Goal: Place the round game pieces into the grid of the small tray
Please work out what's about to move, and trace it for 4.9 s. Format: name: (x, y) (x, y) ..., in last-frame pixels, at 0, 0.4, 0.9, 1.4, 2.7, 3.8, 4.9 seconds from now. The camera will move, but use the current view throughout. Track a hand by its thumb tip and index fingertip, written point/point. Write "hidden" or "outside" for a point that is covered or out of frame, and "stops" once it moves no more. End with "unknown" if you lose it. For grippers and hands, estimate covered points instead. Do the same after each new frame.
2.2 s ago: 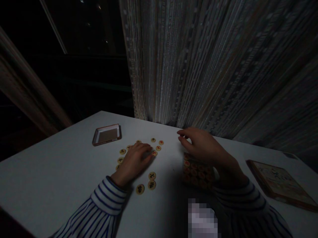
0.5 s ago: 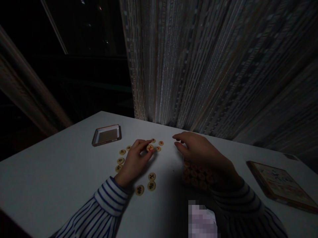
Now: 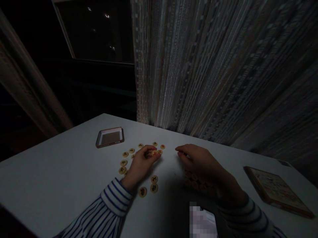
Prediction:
round wooden game piece with red character: (155, 153) (157, 155) (171, 151) (196, 147) (198, 155) (198, 162) (195, 164)
left hand: (160, 154)/(157, 151) (162, 157)/(159, 154) (174, 155)/(171, 153) (194, 145)/(192, 141) (189, 155)/(189, 151) (185, 167)/(184, 171) (185, 169)/(185, 173)
right hand: (181, 153)/(174, 151) (193, 161)/(186, 159) (199, 159)/(191, 154) (206, 154)/(198, 151) (197, 159)/(194, 152) (197, 164)/(197, 162) (196, 165)/(196, 165)

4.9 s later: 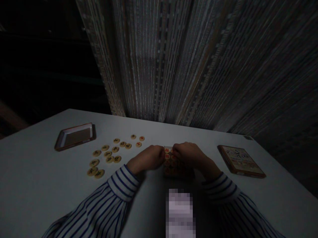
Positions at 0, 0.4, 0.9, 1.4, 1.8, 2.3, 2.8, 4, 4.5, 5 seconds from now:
left hand: (163, 157)/(163, 161) (163, 157)/(163, 161) (163, 157)/(163, 161) (163, 157)/(164, 161) (164, 157)/(164, 161) (164, 158)/(163, 160) (164, 157)/(163, 160) (161, 155)/(160, 158) (146, 141)/(145, 143) (139, 142)/(137, 140)
right hand: (174, 152)/(175, 151) (175, 152)/(175, 152) (177, 152)/(175, 152) (177, 153)/(177, 153) (177, 153)/(177, 153) (185, 146)/(185, 148) (187, 147)/(186, 149) (184, 142)/(184, 144) (179, 138)/(176, 138) (167, 133)/(165, 133)

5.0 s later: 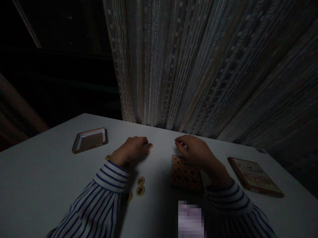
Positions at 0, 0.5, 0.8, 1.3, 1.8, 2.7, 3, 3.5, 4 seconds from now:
round wooden game piece with red character: (149, 151) (151, 150) (152, 150) (154, 149) (163, 143) (180, 149) (183, 148) (186, 151) (185, 150)
left hand: (149, 149)/(147, 147) (149, 151)/(148, 150) (150, 153)/(148, 153) (154, 150)/(154, 150) (163, 147)/(166, 142) (182, 150)/(181, 147) (184, 147)/(181, 150) (186, 149)/(183, 156) (184, 149)/(184, 155)
right hand: (178, 143)/(175, 142) (177, 146)/(175, 145) (177, 147)/(174, 146) (176, 148)/(174, 146) (178, 147)/(175, 146) (183, 155)/(180, 151) (186, 152)/(182, 149) (185, 153)/(183, 150) (188, 151)/(181, 149)

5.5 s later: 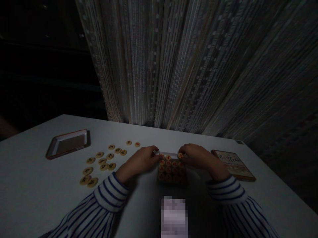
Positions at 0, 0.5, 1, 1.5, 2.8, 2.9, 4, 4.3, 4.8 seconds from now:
right hand: (181, 156)/(180, 156) (182, 157)/(181, 157) (181, 157)/(181, 158) (181, 157)/(181, 158) (180, 158)/(182, 157) (180, 158)/(182, 157) (186, 160)/(181, 161) (185, 162)/(179, 162) (185, 163)/(179, 163)

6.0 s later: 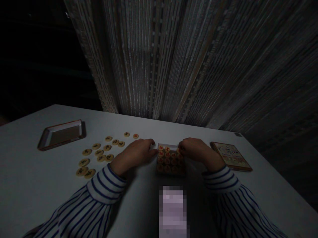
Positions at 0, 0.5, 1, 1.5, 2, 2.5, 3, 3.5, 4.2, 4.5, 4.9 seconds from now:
round wooden game piece with red character: (136, 136) (136, 136) (136, 136) (136, 136) (136, 136) (135, 137) (137, 133) (138, 130) (148, 126) (149, 127) (154, 131)
left hand: (156, 150)/(154, 145) (156, 150)/(154, 145) (155, 148)/(154, 144) (137, 125)/(135, 129) (131, 121)/(133, 124) (134, 134)/(135, 130) (137, 136)/(138, 136) (139, 131)/(140, 125) (151, 128)/(149, 122) (157, 129)/(151, 125) (158, 130)/(153, 129)
right hand: (183, 148)/(182, 150) (183, 149)/(183, 150) (182, 147)/(182, 147) (181, 129)/(178, 128) (170, 124)/(165, 121) (163, 128)/(160, 125) stops

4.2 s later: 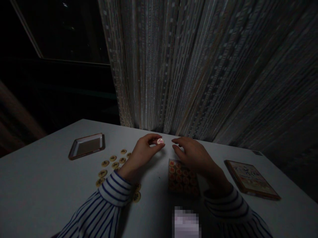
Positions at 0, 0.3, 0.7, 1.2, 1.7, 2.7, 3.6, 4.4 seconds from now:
round wooden game piece with red character: (160, 141) (162, 142) (166, 146) (168, 147) (172, 147) (177, 149) (183, 152) (187, 156)
left hand: (164, 144)/(162, 138) (170, 146)/(165, 141) (171, 146)/(166, 145) (171, 144)/(170, 145) (173, 145)/(174, 142) (172, 145)/(170, 145) (171, 148)/(171, 149) (172, 148)/(171, 152)
right hand: (174, 146)/(171, 141) (176, 145)/(172, 140) (175, 147)/(171, 142) (170, 153)/(169, 147) (175, 150)/(173, 145) (178, 153)/(176, 147) (186, 156)/(181, 150) (188, 158)/(188, 156)

